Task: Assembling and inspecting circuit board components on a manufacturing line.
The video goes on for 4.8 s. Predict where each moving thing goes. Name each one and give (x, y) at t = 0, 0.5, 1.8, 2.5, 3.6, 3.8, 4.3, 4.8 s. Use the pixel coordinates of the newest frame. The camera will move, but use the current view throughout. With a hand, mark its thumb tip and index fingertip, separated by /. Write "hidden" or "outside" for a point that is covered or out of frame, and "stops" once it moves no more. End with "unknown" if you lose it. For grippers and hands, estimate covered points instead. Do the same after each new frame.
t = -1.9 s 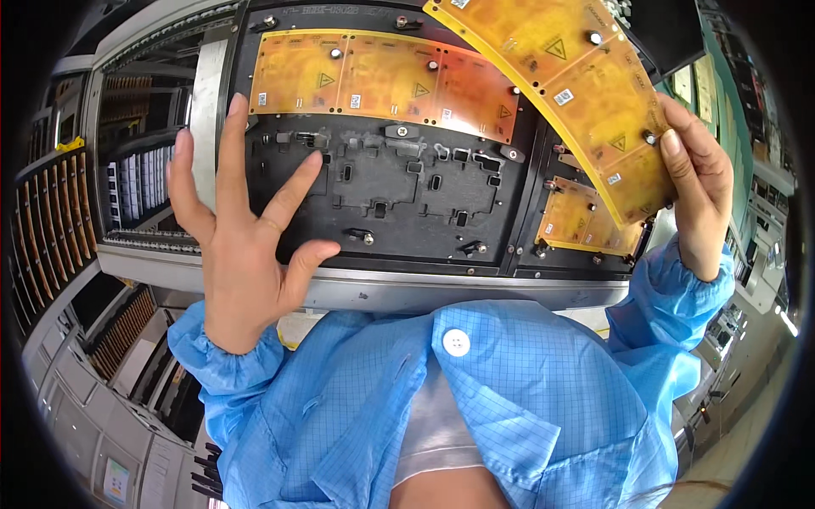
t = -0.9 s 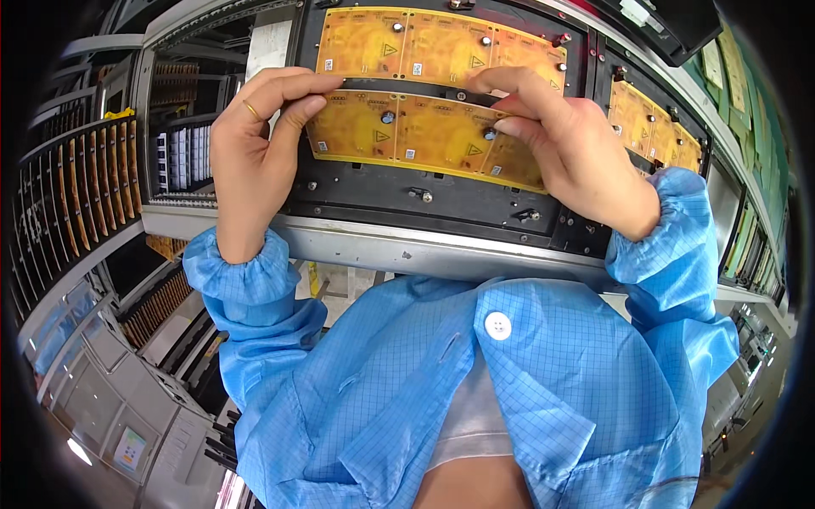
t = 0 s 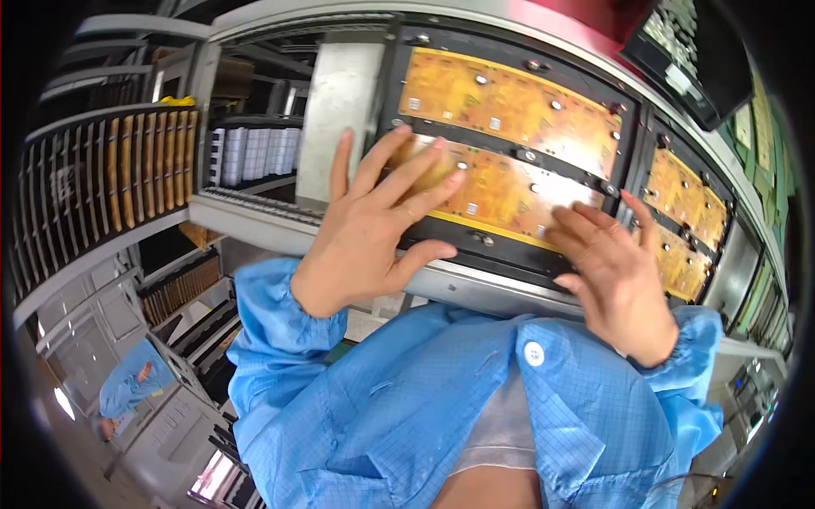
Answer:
left hand: (450, 250)/(459, 173) (420, 126)/(397, 114) (371, 209)/(381, 203) (376, 205)/(392, 192) (477, 227)/(489, 224) (489, 227)/(501, 220) (469, 75)/(447, 50) (440, 41)/(433, 41)
right hand: (568, 281)/(566, 237) (521, 167)/(547, 153) (588, 277)/(595, 255) (570, 245)/(582, 254) (601, 186)/(616, 177) (603, 184)/(616, 180) (575, 88)/(610, 83) (551, 73)/(553, 69)

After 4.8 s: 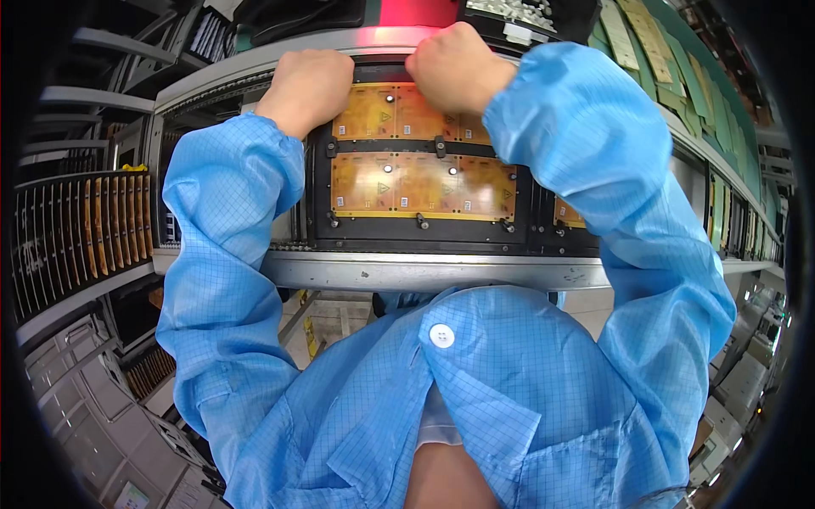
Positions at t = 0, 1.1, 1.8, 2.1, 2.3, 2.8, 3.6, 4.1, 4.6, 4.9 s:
black board carrier tray: (425, 150) (425, 150) (425, 150) (425, 150) (425, 150) (425, 150) (435, 146) (693, 199) stops
black board carrier tray: (560, 216) (560, 216) (560, 216) (560, 216) (560, 216) (560, 216) (560, 216) (560, 216) (664, 186) (653, 184)
handful of small white connectors: hidden hidden outside (434, 96) (442, 86) (452, 87) (621, 141) (643, 166) stops
left hand: (337, 77)/(333, 79) (281, 98)/(281, 70) (264, 99)/(274, 92) (260, 95)/(269, 88) (262, 96)/(272, 90) (260, 96)/(270, 89) (309, 176)/(307, 134) (323, 99)/(319, 69) (571, 31)/(565, 18) (575, 32)/(571, 24)
right hand: (433, 77)/(436, 73) outside (463, 15)/(456, 11) (427, 93)/(416, 91) (433, 90)/(424, 86) (442, 86)/(433, 86) (625, 123)/(609, 121) (688, 170)/(682, 177) (673, 184)/(658, 188) (671, 187)/(657, 187)

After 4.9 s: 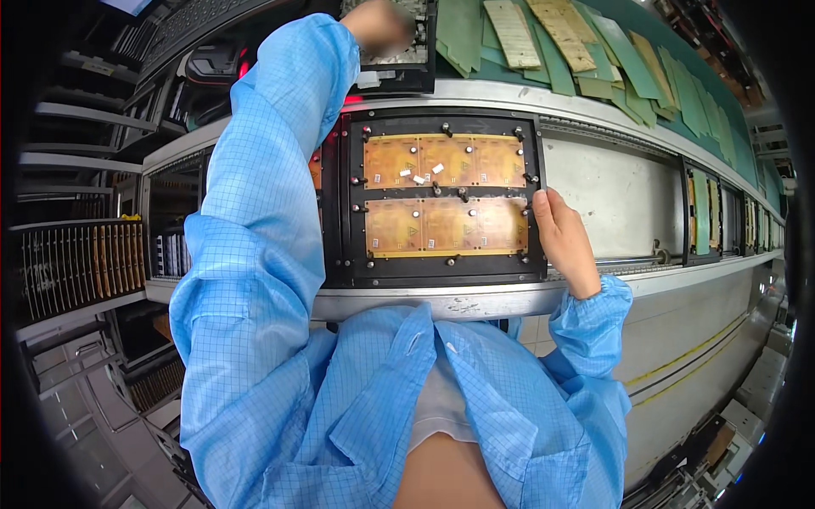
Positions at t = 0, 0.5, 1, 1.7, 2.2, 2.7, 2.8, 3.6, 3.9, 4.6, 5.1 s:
small white connector: hidden hidden hidden hidden hidden hidden hidden (517, 132) (500, 132) hidden hidden
left hand: (397, 43)/(395, 36) (409, 36)/(402, 36) (397, 132)/(395, 120) (440, 45)/(435, 35) (436, 44)/(431, 35) (451, 32)/(443, 29) (474, 54)/(465, 50) (406, 155)/(411, 135) (408, 148)/(406, 140) (394, 145)/(401, 139) (421, 129)/(422, 119)
right hand: (537, 190)/(537, 196) (542, 191)/(535, 197) (532, 190)/(531, 202) (526, 98)/(528, 87) (517, 117)/(512, 108) (504, 112)/(496, 86) (508, 109)/(506, 58) (518, 133)/(511, 132) (508, 129)/(495, 121) (489, 142)/(479, 129) (462, 175)/(457, 163)

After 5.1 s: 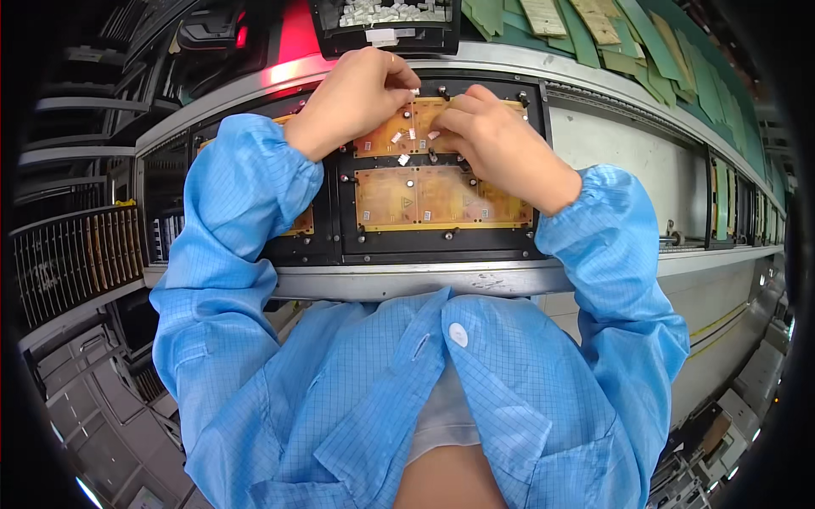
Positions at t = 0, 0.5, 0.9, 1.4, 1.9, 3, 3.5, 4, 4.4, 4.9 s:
small white connector: (415, 92) (439, 98) (451, 96) (468, 93) stops
small white connector: (433, 134) (533, 96) (556, 143) (524, 159) (511, 165) hidden hidden hidden hidden (532, 168)
small white connector: (411, 132) (411, 132) (412, 130) (413, 128) (400, 112) (393, 166) (396, 163) (405, 164) stops
small white connector: (404, 159) (404, 159) (404, 159) (404, 159) (404, 159) (476, 117) (490, 142) (466, 167) (468, 162) (472, 164)
small white connector: (396, 136) (396, 136) (396, 136) (396, 136) (396, 136) (396, 136) (396, 136) (418, 131) (419, 121) (399, 105)
left hand: (406, 94)/(408, 83) (433, 101)/(434, 95) (427, 101)/(437, 92) (415, 134)/(400, 121) (394, 117)/(398, 107) (386, 172)/(389, 163) (386, 182)/(396, 169) (413, 139)/(403, 132) (420, 122)/(419, 109) (395, 113)/(403, 103)
right hand: (450, 141)/(445, 129) (539, 101)/(536, 83) (562, 150)/(552, 132) (538, 160)/(526, 150) (517, 165)/(506, 142) (489, 122)/(478, 105) (512, 144)/(501, 132) (483, 168)/(477, 156) (484, 162)/(478, 156) (524, 33)/(543, 21)

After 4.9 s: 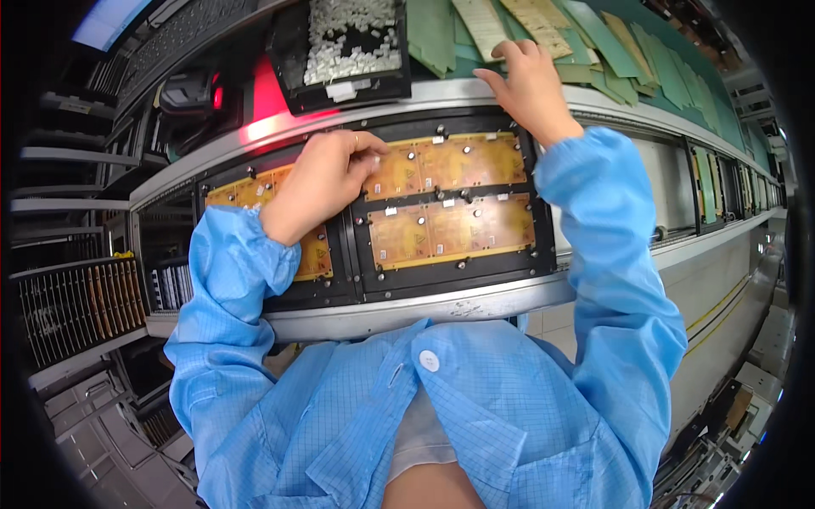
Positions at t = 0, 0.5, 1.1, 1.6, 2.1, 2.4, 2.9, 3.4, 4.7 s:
black board carrier tray: (448, 196) (448, 196) (448, 196) (448, 196) (448, 196) (448, 196) (448, 196) (448, 196) (481, 185)
pale cream flat strip: (481, 25) (489, 30) (584, 114) (507, 168) (489, 167) (480, 174) stops
tan flat strip: (537, 20) (537, 20) (537, 20) (537, 20) (537, 20) (537, 20) (521, 7) (396, 178) (363, 172)
left hand: (375, 164)/(380, 153) (376, 148)/(380, 141) (376, 151)/(377, 144) (360, 166)/(378, 150) (360, 172)/(385, 145) (360, 178)/(378, 146) (297, 242)/(320, 216) (305, 298)/(317, 291) (207, 282)/(201, 274)
right hand: (480, 70)/(497, 54) (503, 52)/(512, 43) (596, 175)/(595, 148) (515, 223)/(529, 185) (479, 224)/(498, 188) (515, 153)/(529, 134) (536, 46)/(548, 41) (423, 227)/(428, 191) (575, 210)/(575, 185)

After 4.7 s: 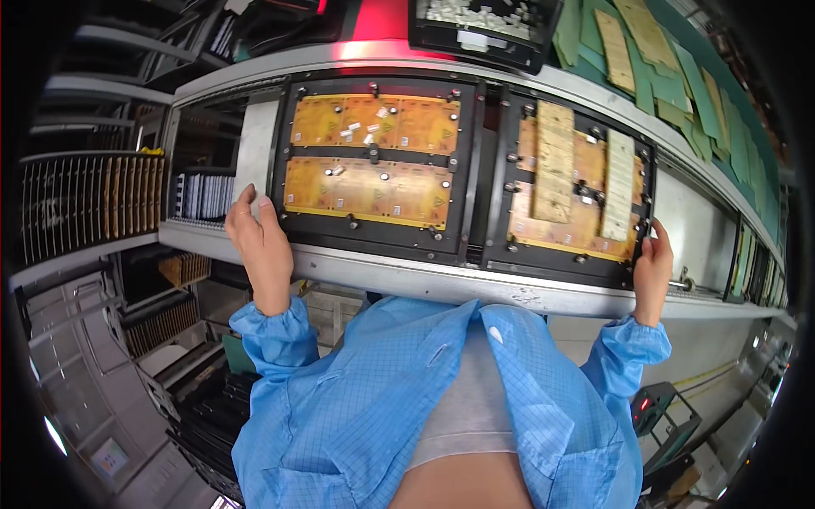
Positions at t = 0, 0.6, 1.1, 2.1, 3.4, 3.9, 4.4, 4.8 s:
black board carrier tray: (576, 187) (647, 207) (613, 193) stops
small white connector: hidden hidden hidden (508, 133) (425, 103) stops
small white connector: (339, 171) (339, 171) (339, 171) (339, 171) (345, 166) (335, 181) (324, 148) (355, 154)
left hand: (265, 201)/(256, 189) (276, 193)/(271, 204) (356, 125)/(358, 113) (364, 105)/(369, 98) (336, 169)/(342, 159) (320, 187)/(334, 173) (314, 152)/(322, 140) (345, 159)/(348, 150)
right hand: (649, 242)/(654, 220) (686, 254)/(692, 235) (402, 119)/(388, 99) (507, 140)/(506, 118) (431, 101)/(424, 89) (431, 102)/(425, 88) (434, 104)/(429, 95) (396, 130)/(388, 116)

